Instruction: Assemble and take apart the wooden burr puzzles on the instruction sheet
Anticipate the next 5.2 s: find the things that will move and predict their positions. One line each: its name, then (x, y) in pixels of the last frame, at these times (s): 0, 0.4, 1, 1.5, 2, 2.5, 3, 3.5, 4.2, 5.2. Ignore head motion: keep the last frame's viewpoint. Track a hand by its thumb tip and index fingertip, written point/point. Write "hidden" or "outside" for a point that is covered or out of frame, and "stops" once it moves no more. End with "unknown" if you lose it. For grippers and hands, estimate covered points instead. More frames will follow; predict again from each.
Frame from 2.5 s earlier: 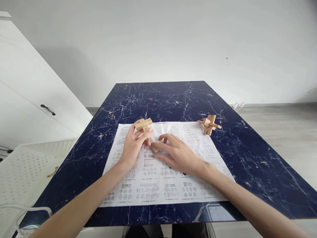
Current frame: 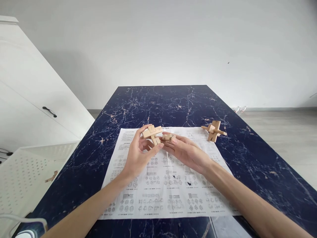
light wooden block burr puzzle: (153, 134) (158, 138) (163, 146) (162, 145) (163, 150) (162, 142) (197, 125) (202, 129) stops
left hand: (163, 144)/(152, 126) (167, 151)/(159, 130) (172, 159)/(166, 137) (169, 161)/(165, 136) (171, 167)/(168, 138) (168, 154)/(162, 131) (161, 142)/(157, 133) (163, 142)/(160, 138) stops
right hand: (170, 139)/(161, 135) (168, 144)/(160, 144) (165, 152)/(157, 148) (168, 146)/(172, 150) (168, 146)/(178, 160) (168, 138)/(172, 154) (190, 125)/(192, 128) (166, 139)/(168, 149) (166, 139)/(169, 148) (183, 125)/(188, 135)

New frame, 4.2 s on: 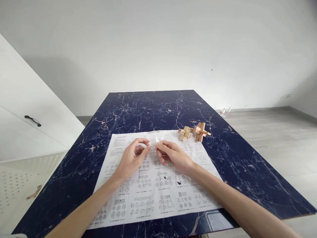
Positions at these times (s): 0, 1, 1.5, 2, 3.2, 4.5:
right hand: (155, 143)/(158, 152) (171, 129)/(176, 138) (172, 130)/(176, 137) (181, 127)/(179, 133) (176, 127)/(180, 133) (206, 134)/(204, 133)

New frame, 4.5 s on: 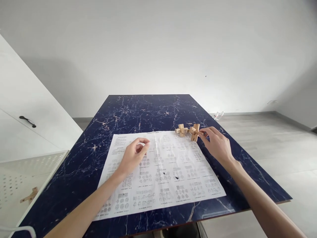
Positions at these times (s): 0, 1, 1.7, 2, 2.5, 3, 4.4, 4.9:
brown flat-slat burr puzzle: (195, 132) (153, 150) (154, 150) (156, 152) (143, 139) (152, 146) (154, 150) (158, 147)
slotted brown wooden slat: hidden hidden hidden hidden (167, 131) hidden hidden (161, 139)
left hand: (151, 144)/(150, 144) (163, 169)/(155, 137) (162, 166)/(156, 141) (164, 169)/(158, 142) (152, 146)/(144, 133) (161, 160)/(151, 138) (157, 145)/(158, 157) (161, 157)/(152, 164)
right hand: (200, 134)/(199, 133) (163, 149)/(159, 148) (161, 151)/(159, 143) (159, 156)/(155, 153) (166, 141)/(165, 140) (164, 148)/(162, 139) (165, 146)/(165, 148) (168, 139)/(167, 140)

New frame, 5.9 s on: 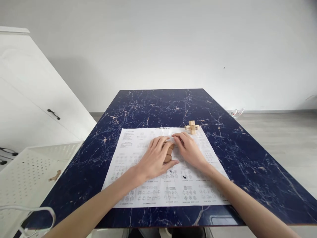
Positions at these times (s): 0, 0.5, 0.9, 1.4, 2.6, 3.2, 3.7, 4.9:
light wooden block burr puzzle: (192, 127) (192, 127) (192, 127) (191, 126) (158, 142) (163, 143) (164, 146) (165, 148)
brown flat-slat burr puzzle: (169, 152) (134, 140) (122, 139) stops
left hand: (179, 162)/(175, 145) (139, 142)/(140, 135) (150, 144)/(151, 134) (159, 150)/(163, 151) (167, 152)/(161, 136) (166, 150)/(166, 135) (168, 155)/(166, 138) (167, 162)/(167, 136)
right hand: (175, 138)/(170, 139) (173, 141)/(171, 141) (172, 141)/(171, 143) (189, 127)/(195, 126) (168, 150)/(167, 141) (166, 149)/(168, 153) (167, 152)/(167, 157) (166, 157)/(163, 158)

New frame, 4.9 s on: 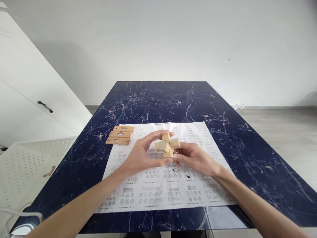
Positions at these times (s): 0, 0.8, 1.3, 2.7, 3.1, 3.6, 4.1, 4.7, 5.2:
light wooden block burr puzzle: (167, 145) (167, 146) (169, 152) (165, 141) (159, 133) (167, 144) (170, 146) (156, 147) (164, 150)
notched light wooden block: hidden hidden hidden hidden hidden hidden (183, 134) (177, 142) hidden
left hand: (171, 162)/(171, 133) (171, 165)/(171, 133) (171, 172)/(176, 139) (165, 135)/(166, 141) (158, 130)/(161, 135) (171, 149)/(170, 146) (170, 152)/(173, 145) (159, 139)/(158, 134) (175, 160)/(171, 140)
right hand: (170, 157)/(165, 156) (169, 157)/(161, 151) (171, 164)/(171, 167) (172, 148)/(173, 144) (174, 139)/(174, 137) (173, 142)/(184, 157) (189, 129)/(195, 143) (176, 136)/(179, 142) (176, 138)/(174, 141)

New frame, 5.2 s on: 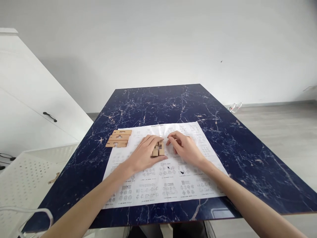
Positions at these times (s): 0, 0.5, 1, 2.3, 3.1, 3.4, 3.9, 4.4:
light wooden block burr puzzle: (158, 149) (118, 164) (111, 160) (106, 166) stops
left hand: (169, 159)/(166, 140) (132, 163)/(122, 151) (125, 162)/(104, 151) (105, 194)/(107, 182) (99, 195)/(103, 188) (99, 194)/(103, 188) (97, 195)/(101, 189) (93, 193)/(93, 185)
right hand: (169, 138)/(168, 141) (169, 143)/(168, 148) (170, 147)/(169, 151) (198, 181)/(196, 177) (202, 181)/(197, 176) (204, 181)/(199, 177) (202, 180)/(198, 176) (201, 181)/(198, 177)

